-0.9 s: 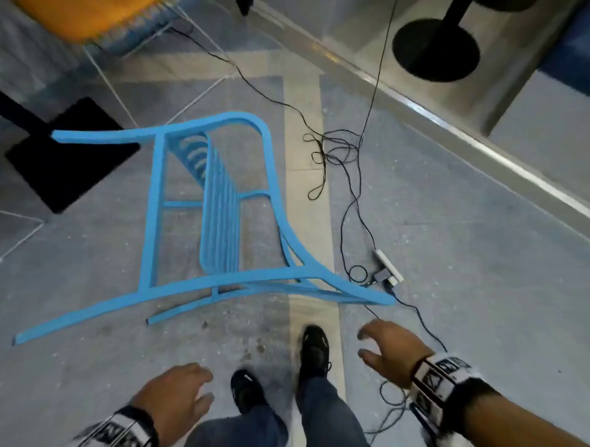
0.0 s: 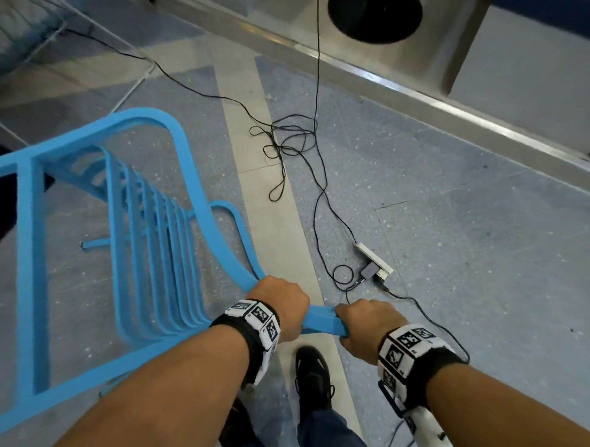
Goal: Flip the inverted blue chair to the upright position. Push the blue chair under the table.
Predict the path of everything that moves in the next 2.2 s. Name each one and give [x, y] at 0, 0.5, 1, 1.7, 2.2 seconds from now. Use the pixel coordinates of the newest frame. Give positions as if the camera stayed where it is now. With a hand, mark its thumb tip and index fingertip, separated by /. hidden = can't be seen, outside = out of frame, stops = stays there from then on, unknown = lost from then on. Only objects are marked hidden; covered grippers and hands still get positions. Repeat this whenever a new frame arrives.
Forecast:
blue slatted chair: [155, 258] outside outside hidden outside
left hand: [298, 319]/[293, 310] [251, 266]/[228, 264] outside unknown
right hand: [340, 329]/[339, 317] [332, 249]/[320, 235] unknown

